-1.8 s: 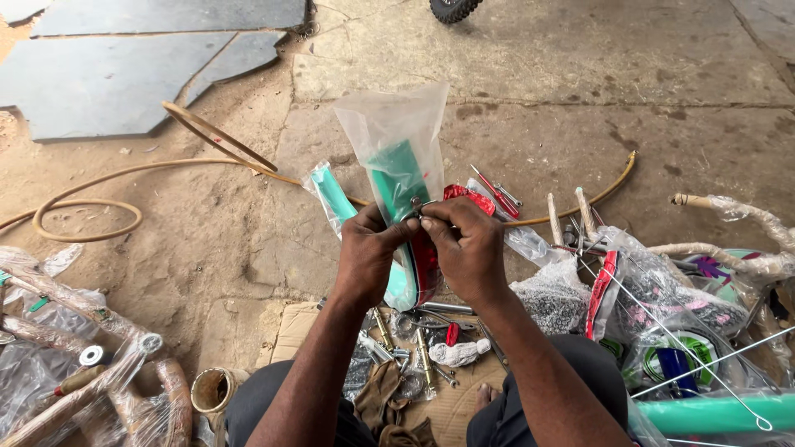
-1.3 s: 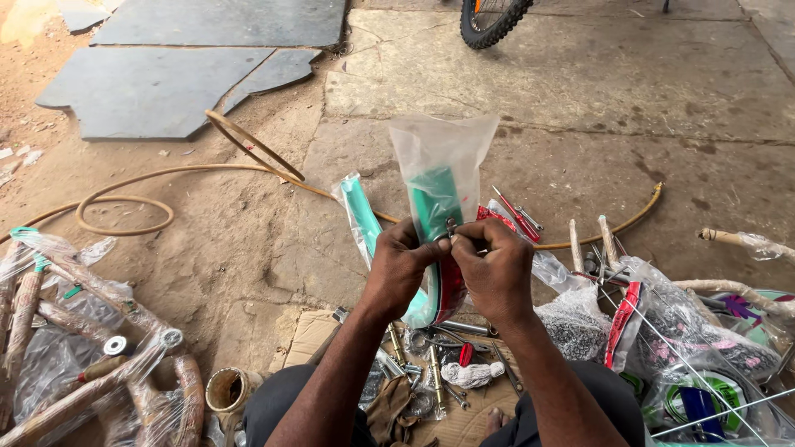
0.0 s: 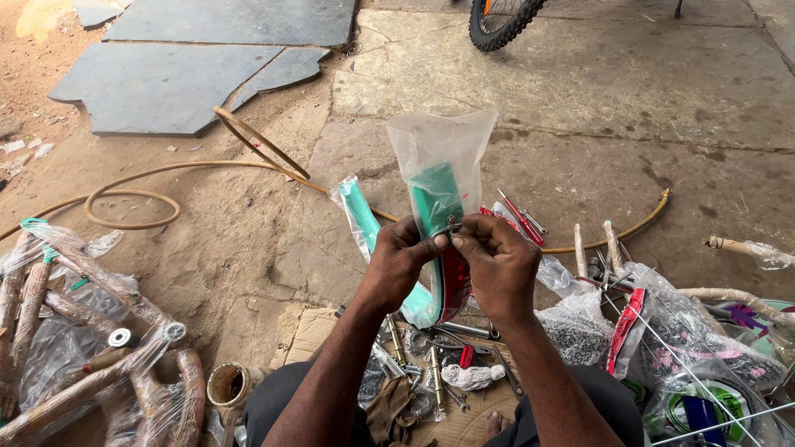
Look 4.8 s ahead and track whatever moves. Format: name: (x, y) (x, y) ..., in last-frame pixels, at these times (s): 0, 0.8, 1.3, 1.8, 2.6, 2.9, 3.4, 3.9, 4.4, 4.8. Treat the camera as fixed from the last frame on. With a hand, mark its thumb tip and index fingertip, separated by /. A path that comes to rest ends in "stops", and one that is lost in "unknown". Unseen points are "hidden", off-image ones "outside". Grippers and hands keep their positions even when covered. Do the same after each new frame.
left hand: (445, 238)/(450, 225) (436, 236)/(440, 223) (434, 241)/(435, 223) (433, 237)/(433, 225) (439, 235)/(445, 226) (446, 242)/(451, 225) (447, 236)/(451, 222) (452, 233)/(456, 225) (458, 235)/(462, 229) (460, 236)/(464, 230)
right hand: (458, 237)/(462, 224) (451, 232)/(466, 219) (447, 241)/(450, 208) (448, 234)/(462, 221) (453, 238)/(458, 226) (455, 240)/(461, 230) (456, 238)/(465, 232) (463, 237)/(465, 226) (469, 238)/(474, 224) (471, 238)/(475, 227)

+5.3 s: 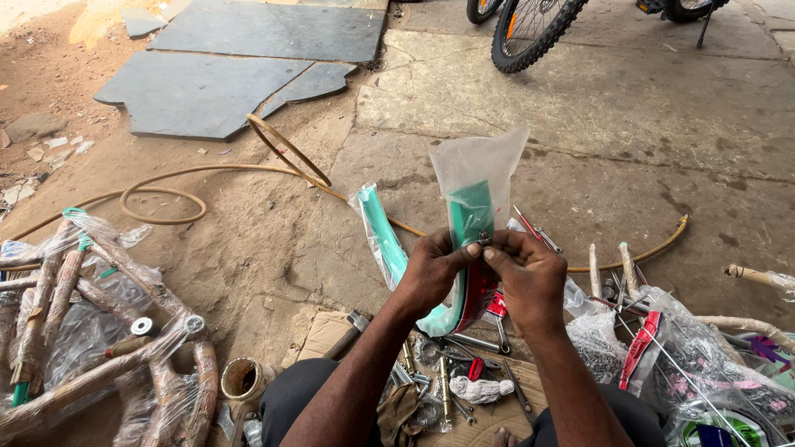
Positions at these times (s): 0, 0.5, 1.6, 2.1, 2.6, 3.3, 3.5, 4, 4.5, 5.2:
teal mudguard in plastic sleeve with red reflector: (473, 231) (470, 227) (461, 227) (470, 229) (475, 228) (487, 234) (486, 233) (475, 233) (442, 236) (451, 241)
left hand: (478, 246)/(481, 241) (474, 242)/(479, 240) (462, 252)/(466, 237) (471, 254)/(477, 239) (476, 253)/(481, 241) (488, 259)/(491, 246) (486, 258)/(487, 245) (474, 255)/(479, 244) (439, 256)/(445, 240) (447, 262)/(453, 250)
right hand: (488, 251)/(490, 237) (489, 248)/(491, 240) (478, 247)/(481, 241) (485, 250)/(491, 239) (493, 249)/(497, 238) (505, 254)/(512, 248) (502, 257)/(506, 250) (490, 262)/(496, 254) (468, 272)/(472, 264) (463, 269)/(472, 262)

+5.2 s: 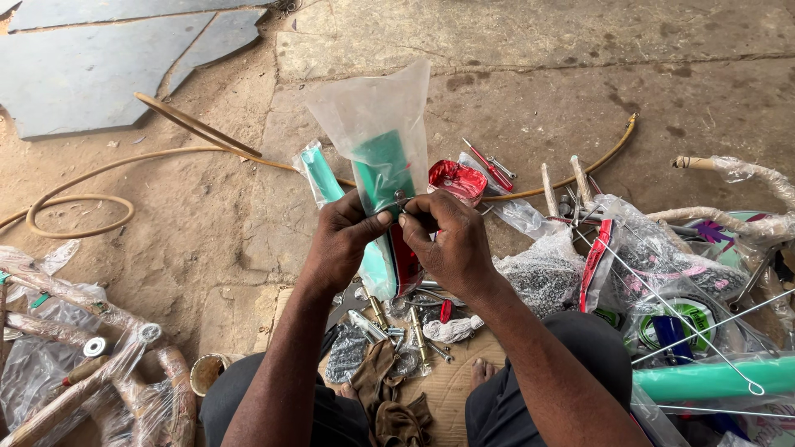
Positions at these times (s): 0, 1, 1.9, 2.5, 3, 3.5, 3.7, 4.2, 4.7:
teal mudguard in plastic sleeve with red reflector: (388, 191) (413, 187) (412, 184) (406, 192) (401, 185) stops
left hand: (388, 215)/(394, 200) (428, 218)/(427, 192) (427, 210)/(424, 190) (421, 219)/(418, 200) (419, 212)/(413, 193) (421, 215)/(417, 198) (422, 214)/(418, 198) (423, 212)/(417, 196) (422, 210)/(415, 191)
right hand: (404, 219)/(412, 210) (434, 204)/(435, 196) (432, 199)/(435, 188) (423, 205)/(433, 202) (428, 205)/(426, 193) (427, 202)/(431, 195) (429, 203)/(432, 196) (423, 201)/(433, 195) (424, 204)/(428, 192)

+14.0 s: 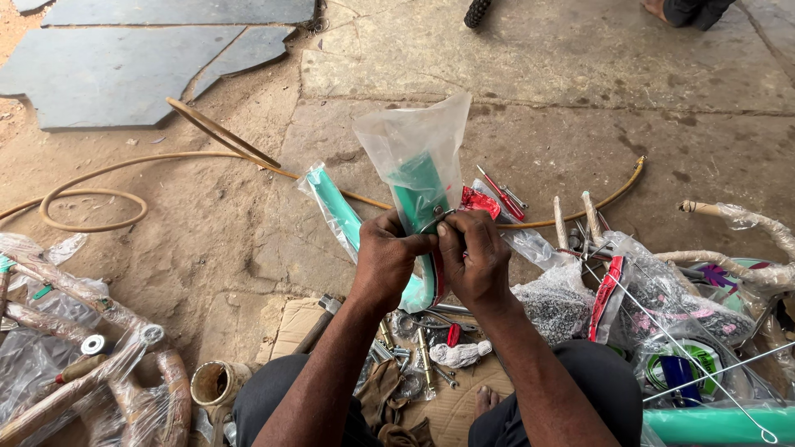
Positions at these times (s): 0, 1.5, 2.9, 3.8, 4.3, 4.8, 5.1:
teal mudguard in plastic sleeve with red reflector: (421, 207) (421, 204) (412, 205) (382, 234) (327, 274) (376, 231) (396, 218)
red screwdriver: (502, 195) (502, 195) (502, 195) (502, 195) (499, 195) (561, 168) (603, 248)
left hand: (436, 236)/(433, 222) (431, 235)/(430, 219) (419, 233)/(418, 215) (405, 275)/(397, 247) (374, 275)/(360, 243) (399, 268)/(388, 246) (419, 244)/(412, 223)
right hand: (444, 225)/(451, 219) (443, 225)/(451, 222) (436, 228)/(443, 223) (500, 228)/(507, 220) (501, 215)/(509, 207) (555, 182)/(572, 168) (649, 282)/(649, 244)

